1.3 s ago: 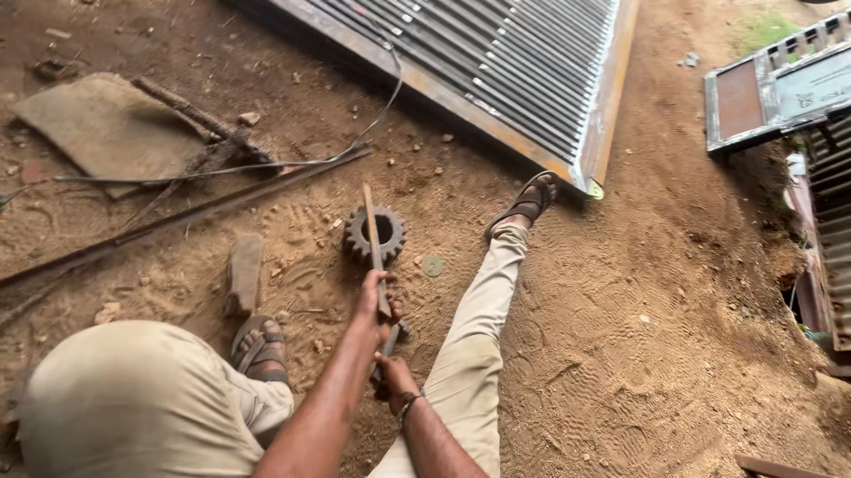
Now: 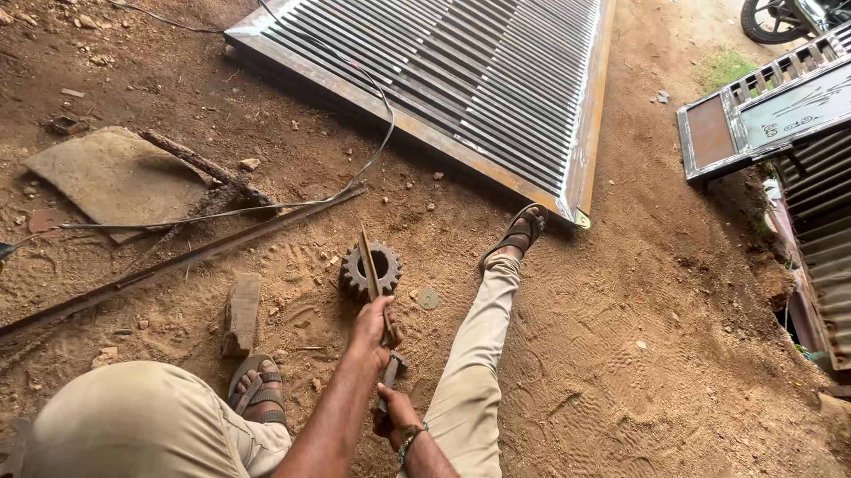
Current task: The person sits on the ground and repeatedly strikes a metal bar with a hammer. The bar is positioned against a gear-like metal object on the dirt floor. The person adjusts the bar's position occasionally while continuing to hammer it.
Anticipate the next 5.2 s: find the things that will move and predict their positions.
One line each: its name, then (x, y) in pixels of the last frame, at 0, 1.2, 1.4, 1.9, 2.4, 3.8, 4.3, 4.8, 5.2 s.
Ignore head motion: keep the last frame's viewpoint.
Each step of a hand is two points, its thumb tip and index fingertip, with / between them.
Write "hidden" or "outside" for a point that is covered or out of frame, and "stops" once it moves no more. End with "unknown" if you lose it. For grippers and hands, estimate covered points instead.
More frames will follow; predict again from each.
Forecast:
long rusty metal bar: (375, 283) (389, 288) (389, 286) (388, 287) (383, 288) (374, 314) (364, 310) stops
hammer with dark handle: (390, 377) hidden hidden hidden (384, 384) (426, 283) (396, 287) (390, 274) (393, 250)
left hand: (390, 298)/(392, 304) (400, 299)/(402, 307) (396, 294)/(402, 304) (369, 290)/(399, 302) (387, 298)/(397, 314) (365, 381)/(361, 391) (355, 386)/(348, 396) (355, 395)/(349, 407) (354, 395)/(349, 409)
right hand: (381, 383)/(384, 400) (371, 381)/(363, 398) (373, 381)/(366, 398) (375, 387)/(370, 398) (381, 391)/(375, 393) (419, 308)/(409, 326) (394, 306)/(395, 321) (389, 295)/(389, 308) (390, 276)/(388, 291)

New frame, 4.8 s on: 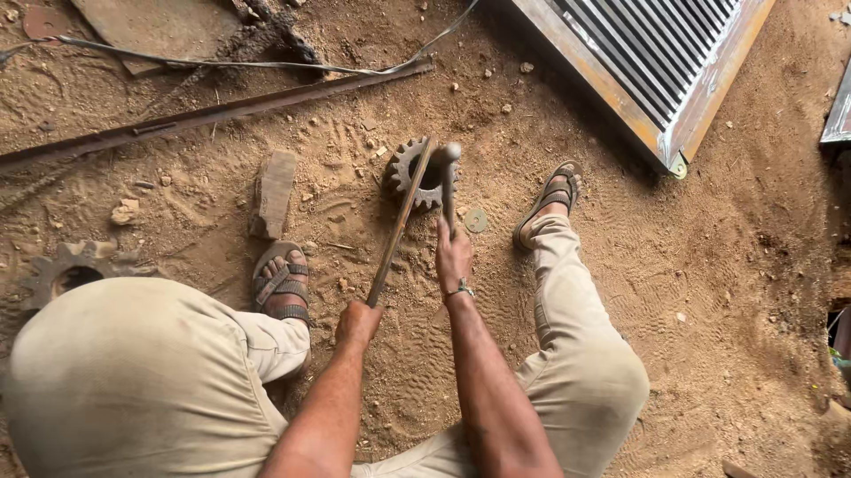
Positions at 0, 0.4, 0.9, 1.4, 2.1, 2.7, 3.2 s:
hammer with dark handle: (448, 194) (462, 168) (472, 172) (467, 185) (487, 167) (478, 168) (517, 160)
right hand: (443, 219)/(437, 232) (450, 201)/(443, 216) (465, 202)/(451, 222) (458, 210)/(448, 231) (471, 196)/(461, 207) (470, 188)/(464, 214) (505, 188)/(483, 211)

